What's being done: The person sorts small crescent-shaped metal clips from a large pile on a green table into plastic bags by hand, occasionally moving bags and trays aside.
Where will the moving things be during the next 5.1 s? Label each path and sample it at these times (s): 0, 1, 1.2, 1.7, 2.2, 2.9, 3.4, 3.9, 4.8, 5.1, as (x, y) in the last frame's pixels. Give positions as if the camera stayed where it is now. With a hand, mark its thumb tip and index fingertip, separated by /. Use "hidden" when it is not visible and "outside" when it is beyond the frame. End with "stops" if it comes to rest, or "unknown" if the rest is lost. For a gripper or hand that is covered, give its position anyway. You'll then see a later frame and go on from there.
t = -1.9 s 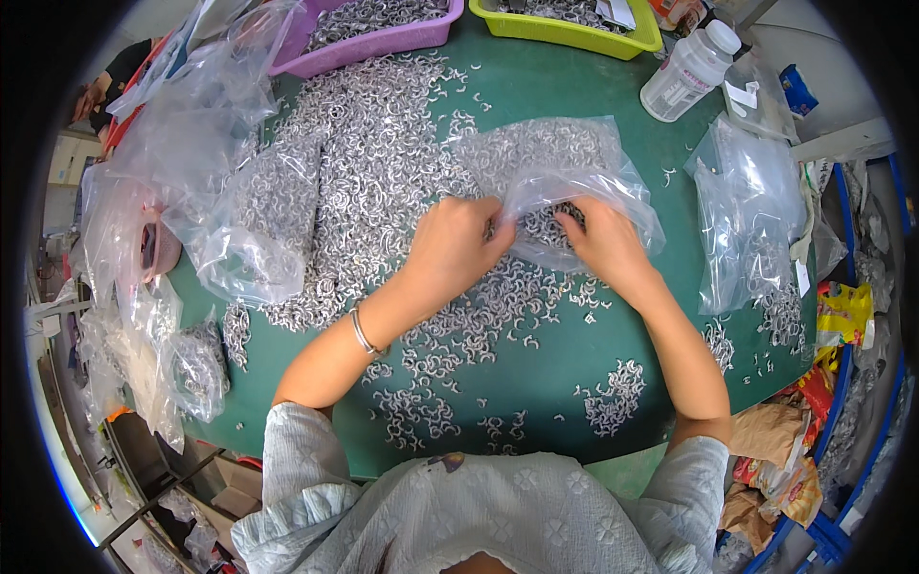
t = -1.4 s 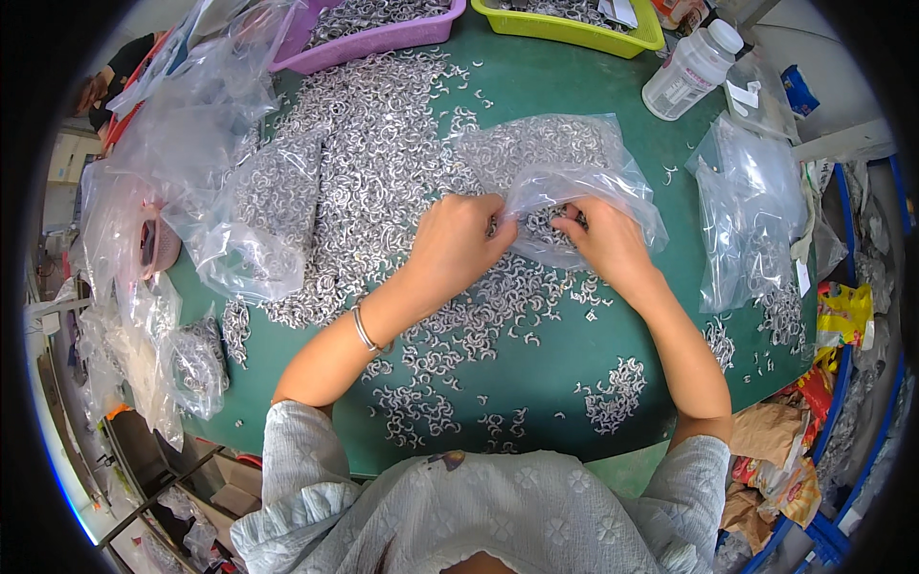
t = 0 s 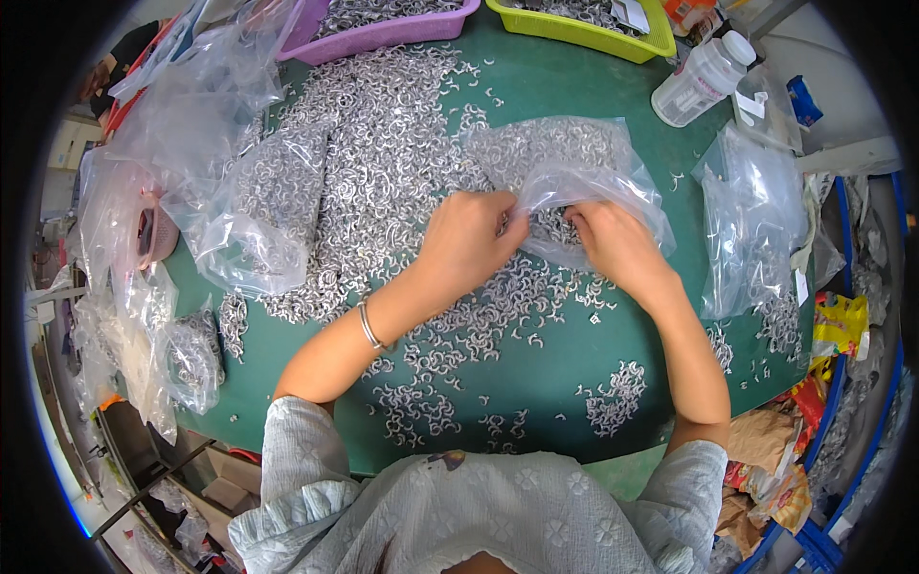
clear plastic bag of small metal clips: (567, 188) (570, 187) (572, 187) (570, 185) (572, 185) (577, 183) (595, 178) (560, 127) (592, 153) (586, 151)
left hand: (523, 211)/(501, 222) (521, 214)/(497, 226) (525, 212)/(500, 225) (526, 213)/(499, 226) (525, 215)/(503, 223) (540, 195)/(515, 207) (553, 162)/(536, 178) (503, 146)/(498, 174) (538, 153)/(516, 176) (533, 152)/(513, 176)
right hand: (576, 222)/(572, 211) (582, 228)/(569, 206) (589, 221)/(583, 203) (557, 223)/(559, 198) (553, 214)/(549, 186) (619, 208)/(620, 188) (652, 191)/(649, 172) (604, 86)/(599, 43) (585, 174)/(583, 148) (582, 191)/(582, 173)

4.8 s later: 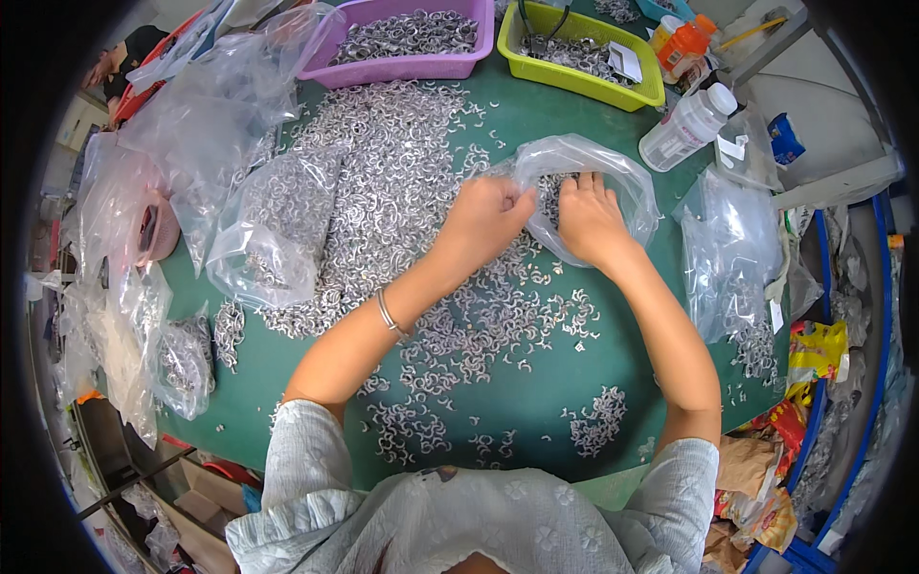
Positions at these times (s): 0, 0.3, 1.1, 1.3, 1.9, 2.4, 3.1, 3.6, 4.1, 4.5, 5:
left hand: (533, 194)/(512, 214) (529, 192)/(508, 213) (535, 197)/(514, 218) (538, 198)/(518, 216) (549, 203)/(527, 221) stops
right hand: (572, 214)/(572, 189) (569, 230)/(569, 213) (584, 236)/(567, 221) (599, 202)/(590, 187) (584, 184)/(594, 178) (585, 183)/(593, 178) (584, 185)/(590, 177) (594, 191)/(597, 183) (585, 187)/(591, 169) (582, 185)/(586, 167) (586, 192)/(595, 186)

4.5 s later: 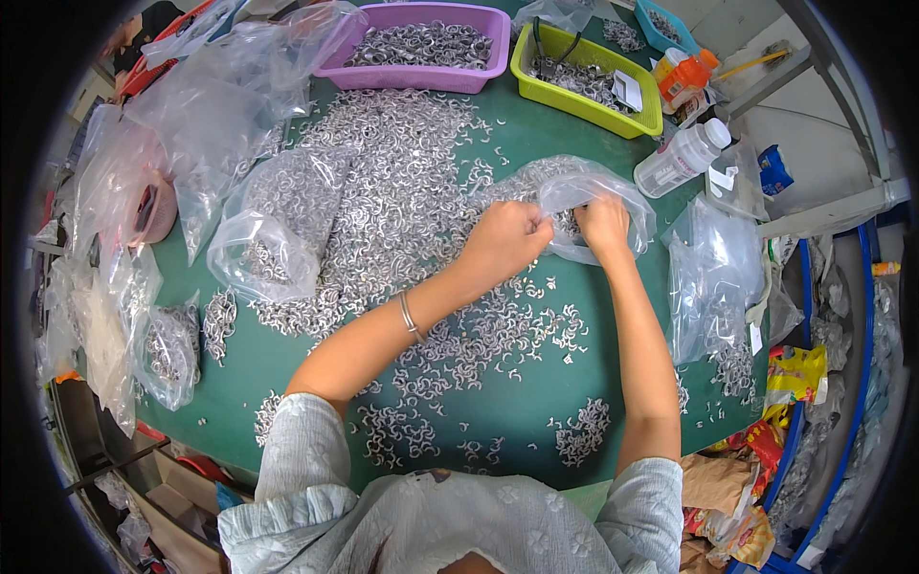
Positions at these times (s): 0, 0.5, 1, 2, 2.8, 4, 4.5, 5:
left hand: (549, 225)/(532, 238) (548, 224)/(529, 239) (573, 227)/(574, 249) (529, 267)/(545, 264) (573, 328)/(587, 331) (740, 187)/(730, 163) (590, 427)/(603, 417) (282, 243)/(274, 212)
right hand: (578, 207)/(583, 189) (582, 213)/(591, 208) (581, 234)/(591, 212) (581, 217)/(573, 203) (638, 423)/(637, 414) (618, 424)/(630, 413) (626, 418)/(634, 405) (481, 397)/(476, 364)

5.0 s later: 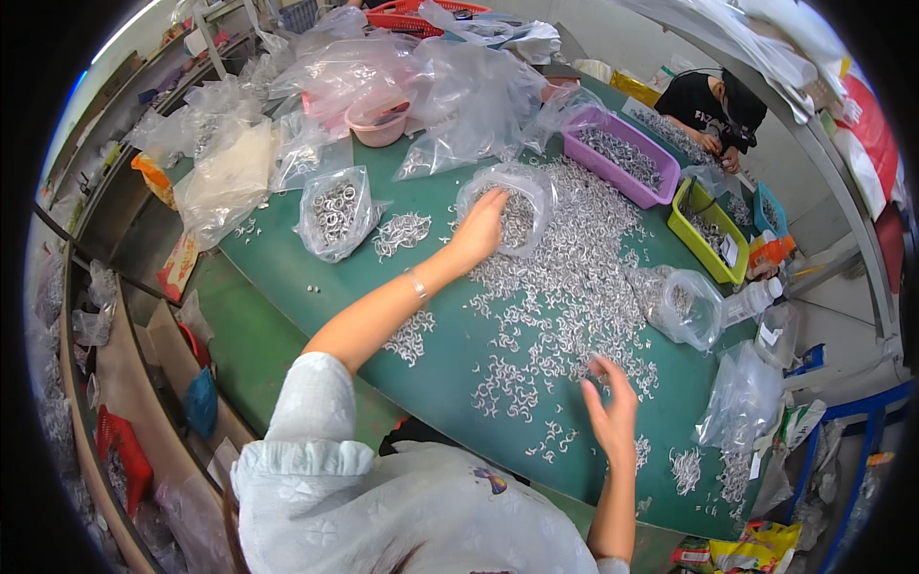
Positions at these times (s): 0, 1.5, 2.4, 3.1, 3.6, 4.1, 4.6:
larger clear plastic bag of metal clips: (510, 207) (513, 211) (519, 212) (521, 212) (521, 213) (560, 140) (555, 184)
left hand: (500, 218)/(508, 196) (472, 217)/(466, 191) (475, 199)/(477, 181) (476, 203)/(477, 188) (489, 212)/(481, 192) (535, 76)/(536, 65) (541, 122)/(540, 124)
right hand: (590, 385)/(600, 359) (491, 226)/(486, 215) (525, 228)/(502, 212) (528, 223)/(522, 212) (536, 258)/(532, 239) (617, 119)/(618, 119) (602, 157)/(607, 158)

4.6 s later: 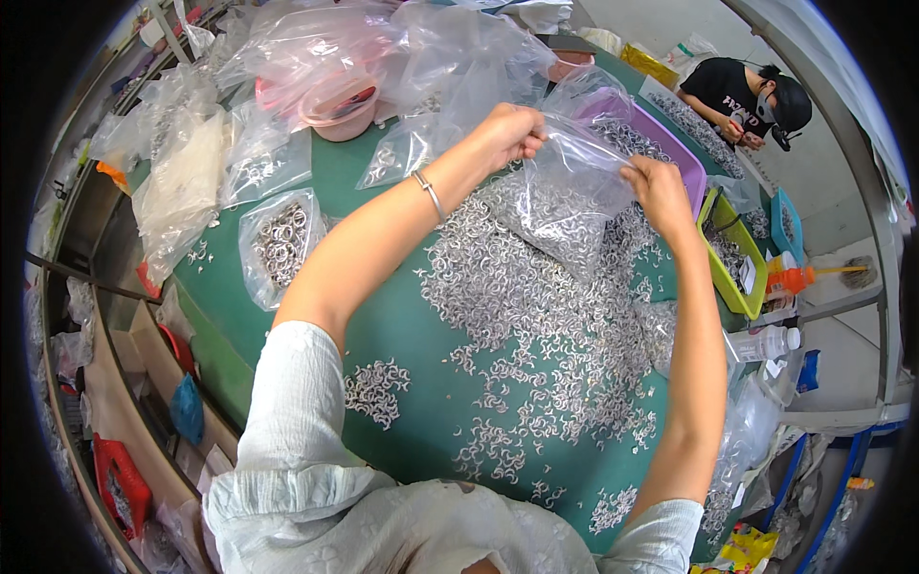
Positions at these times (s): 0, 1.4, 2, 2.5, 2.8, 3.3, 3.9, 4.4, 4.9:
larger clear plastic bag of metal clips: (563, 198) (555, 222) stops
left hand: (552, 120)/(550, 121) (534, 226)/(546, 224) (526, 231)/(543, 226) (504, 224)/(517, 227) (525, 216)/(552, 212) (453, 468)/(480, 446) (456, 468)/(477, 455) (504, 512)/(510, 504) (486, 494)/(491, 491)
right hand: (628, 174)/(633, 174) (587, 267)/(577, 255) (576, 285)/(570, 281) (584, 276)/(576, 269) (594, 268)/(592, 245) (541, 488)/(546, 469) (545, 497)/(554, 480) (526, 511)/(527, 500) (536, 507)/(552, 493)

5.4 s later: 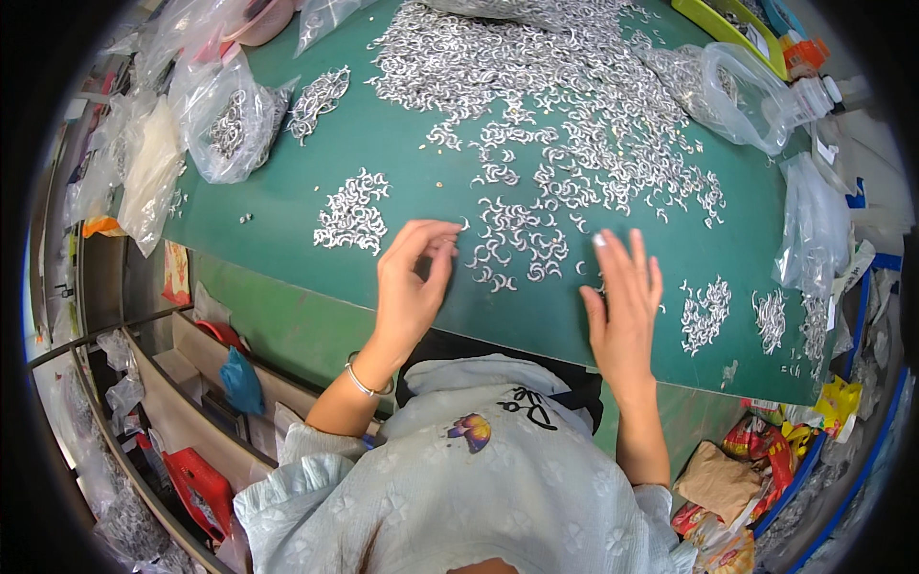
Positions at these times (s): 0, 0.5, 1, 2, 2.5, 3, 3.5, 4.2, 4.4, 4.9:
small heap of crescent metal clips: (353, 212) (353, 212) (353, 212) (353, 212) (353, 212) (353, 212) (353, 212) (352, 225) (355, 226) (357, 245)
loose patch of crescent metal clips: (517, 241) (517, 241) (517, 241) (517, 241) (524, 248) (587, 234) (587, 211) hidden hidden hidden
left hand: (447, 247)/(457, 225) (440, 191)/(439, 178) (420, 173)/(430, 172) (405, 154)/(411, 150) (399, 144)/(420, 112) (482, 291)/(512, 252) (483, 292)/(510, 254) (339, 215)/(339, 192) (349, 196)/(350, 179) (352, 261)/(339, 216)
right hand: (583, 289)/(597, 247) (584, 272)/(587, 245) (578, 236)/(586, 228) (545, 202)/(550, 198) (480, 261)/(463, 220) (555, 321)/(553, 267) (589, 295)/(595, 250) (389, 232)/(374, 196) (379, 229)/(365, 190) (386, 252)/(370, 210)

